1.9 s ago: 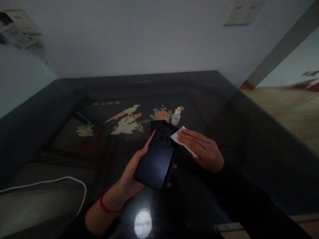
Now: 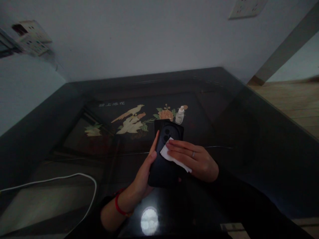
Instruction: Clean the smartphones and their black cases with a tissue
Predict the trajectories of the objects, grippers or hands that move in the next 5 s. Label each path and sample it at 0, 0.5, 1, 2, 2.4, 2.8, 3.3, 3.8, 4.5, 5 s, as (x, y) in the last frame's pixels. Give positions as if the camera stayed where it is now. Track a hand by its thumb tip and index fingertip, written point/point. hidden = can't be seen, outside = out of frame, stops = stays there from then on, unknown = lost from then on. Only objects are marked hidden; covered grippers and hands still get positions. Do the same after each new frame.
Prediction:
black smartphone with case and round camera module: (166, 156) (172, 166) (167, 156) (171, 162) (168, 158) (169, 159) (167, 156) (169, 157) (167, 156) (173, 163)
white tissue: (172, 155) (179, 144) (178, 149) (185, 139) (177, 151) (176, 147) (174, 151) (179, 141) (179, 146) (179, 145)
left hand: (158, 150)/(157, 138) (164, 153)/(167, 144) (160, 151)/(158, 135) (162, 155)/(165, 139) (159, 153)/(160, 139) (160, 153)/(159, 140) (158, 149)/(159, 140) (161, 152)/(161, 137) (159, 151)/(158, 136) (164, 156)/(166, 138)
right hand: (180, 159)/(167, 153) (183, 149)/(171, 142) (185, 152)/(174, 146) (190, 145)/(178, 137) (184, 157)/(172, 149) (182, 153)/(170, 146) (181, 155)/(169, 146) (186, 146)/(173, 139) (187, 150)/(173, 144) (185, 148)/(171, 143)

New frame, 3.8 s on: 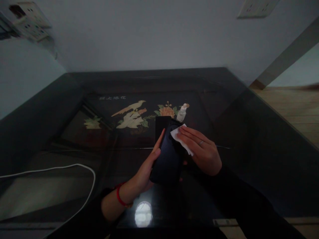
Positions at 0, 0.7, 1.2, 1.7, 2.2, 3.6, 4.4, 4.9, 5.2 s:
black smartphone with case and round camera module: (169, 153) (167, 152) (173, 159) (171, 155) (170, 154) (169, 153) (170, 155) (172, 156) (174, 160)
white tissue: (180, 137) (180, 142) (180, 141) (189, 138) (183, 150) (182, 149) (178, 152) (190, 138) (180, 147)
left hand: (162, 148)/(162, 133) (160, 146)/(159, 132) (165, 151)/(167, 135) (163, 149)/(164, 134) (162, 148)/(164, 133) (162, 148)/(161, 133) (161, 148)/(162, 134) (162, 150)/(164, 135) (165, 152)/(167, 137)
right hand: (187, 143)/(175, 135) (187, 147)/(174, 140) (186, 145)/(172, 140) (193, 143)/(181, 137) (191, 152)/(178, 149) (191, 149)/(177, 145) (187, 153)/(174, 146) (194, 144)/(182, 136) (185, 150)/(172, 143)

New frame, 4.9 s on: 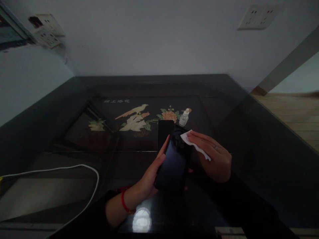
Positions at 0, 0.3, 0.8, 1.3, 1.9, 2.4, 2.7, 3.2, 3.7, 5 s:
black smartphone with case and round camera module: (174, 160) (176, 164) (176, 161) (176, 162) (173, 160) (171, 157) (171, 156) (176, 165) (175, 163) (163, 150)
white tissue: (192, 142) (183, 151) (181, 153) (188, 146) (188, 145) (186, 145) (184, 150) (177, 154) (179, 158) (181, 178)
left hand: (166, 154)/(167, 139) (168, 155)/(170, 141) (168, 155)/(169, 140) (166, 154)/(169, 140) (165, 153)/(167, 138) (166, 153)/(165, 137) (163, 152)/(163, 135) (165, 152)/(169, 144) (163, 150)/(170, 141) (154, 143)/(169, 140)
right hand: (196, 149)/(185, 140) (188, 155)/(175, 146) (186, 156)/(174, 148) (192, 152)/(182, 143) (193, 150)/(182, 143) (190, 149)/(179, 143) (191, 152)/(180, 146) (186, 153)/(175, 146) (184, 166)/(171, 158) (190, 180)/(175, 174)

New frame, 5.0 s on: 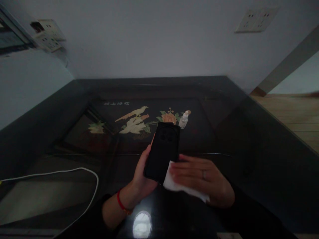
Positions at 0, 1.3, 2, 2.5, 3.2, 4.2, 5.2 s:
black smartphone with case and round camera module: (163, 153) (165, 154) (171, 161) (167, 163) (175, 177) stops
white tissue: (181, 183) (195, 177) (192, 154) (200, 142) (183, 147) (179, 152) (188, 145)
left hand: (154, 146)/(169, 143) (155, 147)/(159, 137) (162, 152)/(172, 148) (161, 154)/(178, 153) (167, 156)/(186, 164) (163, 153)/(179, 151) (163, 152)/(185, 155)
right hand: (190, 184)/(175, 178) (203, 172)/(185, 169) (187, 153)/(182, 154) (199, 142)/(195, 139) (187, 157)/(176, 147) (184, 159)/(174, 153) (194, 149)/(182, 143)

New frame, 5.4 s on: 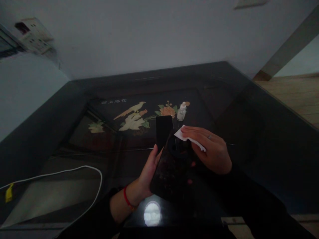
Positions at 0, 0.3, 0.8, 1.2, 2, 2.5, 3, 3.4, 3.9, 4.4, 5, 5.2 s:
black smartphone with case and round camera module: (172, 167) (173, 167) (168, 161) (165, 157) (173, 164) (172, 162) (169, 159) (169, 158) (163, 152) (160, 150) (158, 145) (163, 155)
white tissue: (188, 137) (183, 137) (191, 137) (184, 155) (166, 156) (163, 171) (157, 193) (160, 189) (164, 174) (172, 156) (177, 155) (181, 141)
left hand: (160, 144)/(180, 143) (160, 144)/(181, 142) (155, 141)/(178, 140) (153, 140)/(175, 140) (158, 146)/(176, 147) (160, 146)/(179, 153) (158, 143)/(178, 147) (156, 142)/(178, 145) (152, 140)/(173, 141) (149, 138)/(168, 134) (146, 136)/(165, 132) (154, 139)/(172, 139)
right hand: (192, 140)/(179, 136) (192, 141)/(178, 136) (196, 141)/(184, 135) (189, 158)/(177, 152) (172, 165)/(160, 158) (170, 179)/(159, 174) (165, 196)/(155, 191) (166, 190)/(157, 186) (171, 177)/(161, 173) (177, 166)/(165, 161) (182, 162)/(170, 157) (186, 148)/(175, 140)

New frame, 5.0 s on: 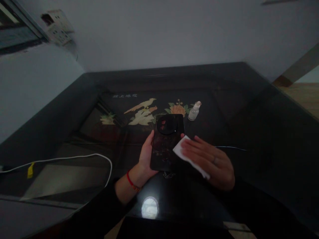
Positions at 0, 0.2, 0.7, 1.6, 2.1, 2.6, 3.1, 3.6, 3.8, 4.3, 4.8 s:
black smartphone with case and round camera module: (167, 142) (172, 153) (166, 143) (171, 150) (184, 168) (183, 168) (178, 161) (176, 157) (181, 164) (180, 164) (176, 157)
white tissue: (188, 154) (194, 140) (187, 157) (175, 188) (194, 140) (185, 158) (191, 151) (195, 146) (197, 140) (179, 152) (199, 139)
left hand: (156, 132)/(175, 131) (163, 136)/(182, 137) (155, 132)/(176, 131) (160, 135)/(181, 135) (175, 147)/(197, 158) (174, 148)/(184, 147) (172, 142)/(182, 141) (167, 139)/(187, 141) (171, 145)/(191, 151) (170, 145)/(183, 144) (166, 139)/(187, 142)
right hand: (193, 162)/(181, 155) (197, 148)/(187, 138) (191, 169)/(178, 162) (181, 191)/(169, 187) (201, 150)/(189, 138) (196, 162)/(181, 153) (196, 163)/(184, 153) (199, 158)/(191, 145) (201, 149)/(193, 137) (190, 160)/(176, 150) (201, 149)/(194, 137)

